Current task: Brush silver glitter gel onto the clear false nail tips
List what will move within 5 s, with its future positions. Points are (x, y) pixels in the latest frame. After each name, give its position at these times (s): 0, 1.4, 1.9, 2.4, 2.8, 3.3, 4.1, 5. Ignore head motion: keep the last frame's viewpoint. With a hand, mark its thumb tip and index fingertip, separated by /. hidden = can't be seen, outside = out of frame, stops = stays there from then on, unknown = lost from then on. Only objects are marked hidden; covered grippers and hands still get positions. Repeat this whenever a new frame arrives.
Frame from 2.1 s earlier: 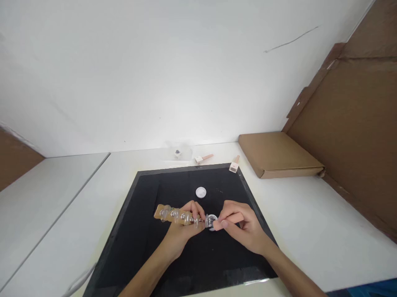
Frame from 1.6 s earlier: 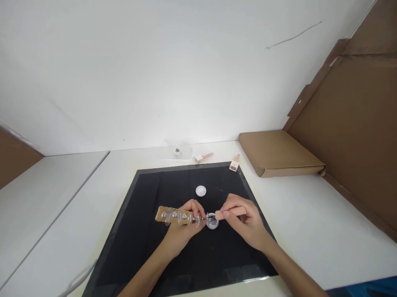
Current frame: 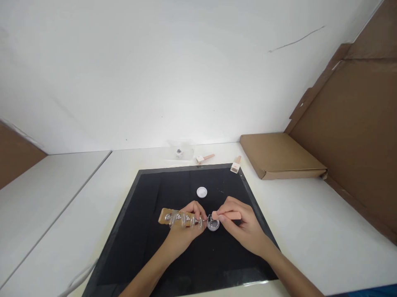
wooden stand with false nail tips: (184, 219) (182, 217) (181, 209) (182, 209) stops
left hand: (211, 221)/(196, 223) (209, 220)/(194, 222) (199, 213)/(190, 207) (198, 215)/(192, 203) (199, 215)/(192, 204) (200, 216)/(193, 206) (198, 218)/(192, 207) (199, 222)/(192, 211)
right hand: (219, 213)/(215, 221) (222, 208)/(218, 214) (224, 213)/(220, 205) (220, 216)/(217, 212) (219, 220)/(215, 216) (220, 218)/(213, 217) (221, 214)/(215, 213) (222, 211)/(218, 211)

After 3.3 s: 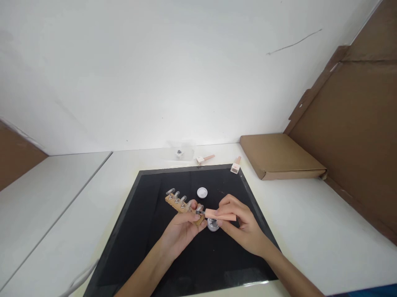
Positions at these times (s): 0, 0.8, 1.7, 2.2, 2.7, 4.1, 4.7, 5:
gel brush with peach handle: (220, 215) (222, 212) (223, 210) (223, 216) (225, 207) stops
left hand: (201, 217)/(193, 207) (199, 219)/(193, 208) (200, 223)/(193, 212) (201, 223)/(193, 213) (201, 225)/(194, 215) stops
right hand: (220, 219)/(214, 218) (221, 215)/(215, 214) (222, 212)/(218, 212) (221, 218)/(218, 216) (222, 209)/(221, 210) (223, 211)/(221, 210) (221, 210)/(219, 210) (223, 209)/(222, 207)

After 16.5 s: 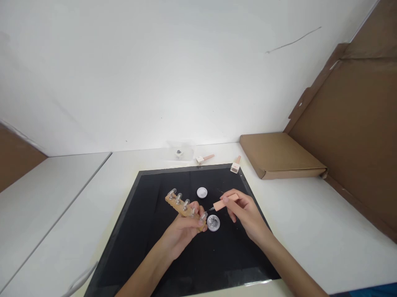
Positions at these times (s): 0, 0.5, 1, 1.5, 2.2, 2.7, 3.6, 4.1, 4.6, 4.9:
left hand: (204, 223)/(195, 215) (205, 222)/(197, 214) (205, 221)/(195, 214) (204, 222)/(194, 216) (204, 221)/(195, 215) (208, 220)/(196, 217) (212, 219)/(201, 221) (210, 219)/(198, 221) (210, 220)/(197, 220) (209, 219)/(195, 218)

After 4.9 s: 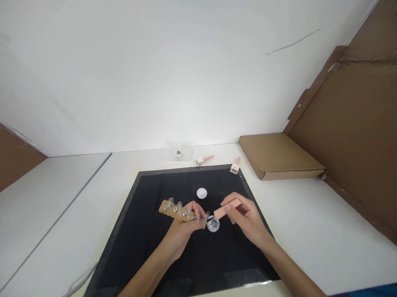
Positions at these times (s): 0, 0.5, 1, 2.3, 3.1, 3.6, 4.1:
wooden stand with false nail tips: (182, 214) (182, 214) (182, 214) (183, 213) (185, 210) (189, 207) (189, 207)
left hand: (209, 221)/(195, 219) (209, 221)/(196, 219) (208, 221)/(195, 219) (207, 219)/(196, 218) (198, 207)/(195, 207) (200, 206)/(200, 203) (201, 207)/(201, 203)
right hand: (223, 203)/(222, 209) (223, 202)/(223, 208) (224, 198)/(224, 204) (226, 194)/(225, 201) (226, 196)/(228, 202) (222, 215)/(219, 219) (223, 217)/(220, 221)

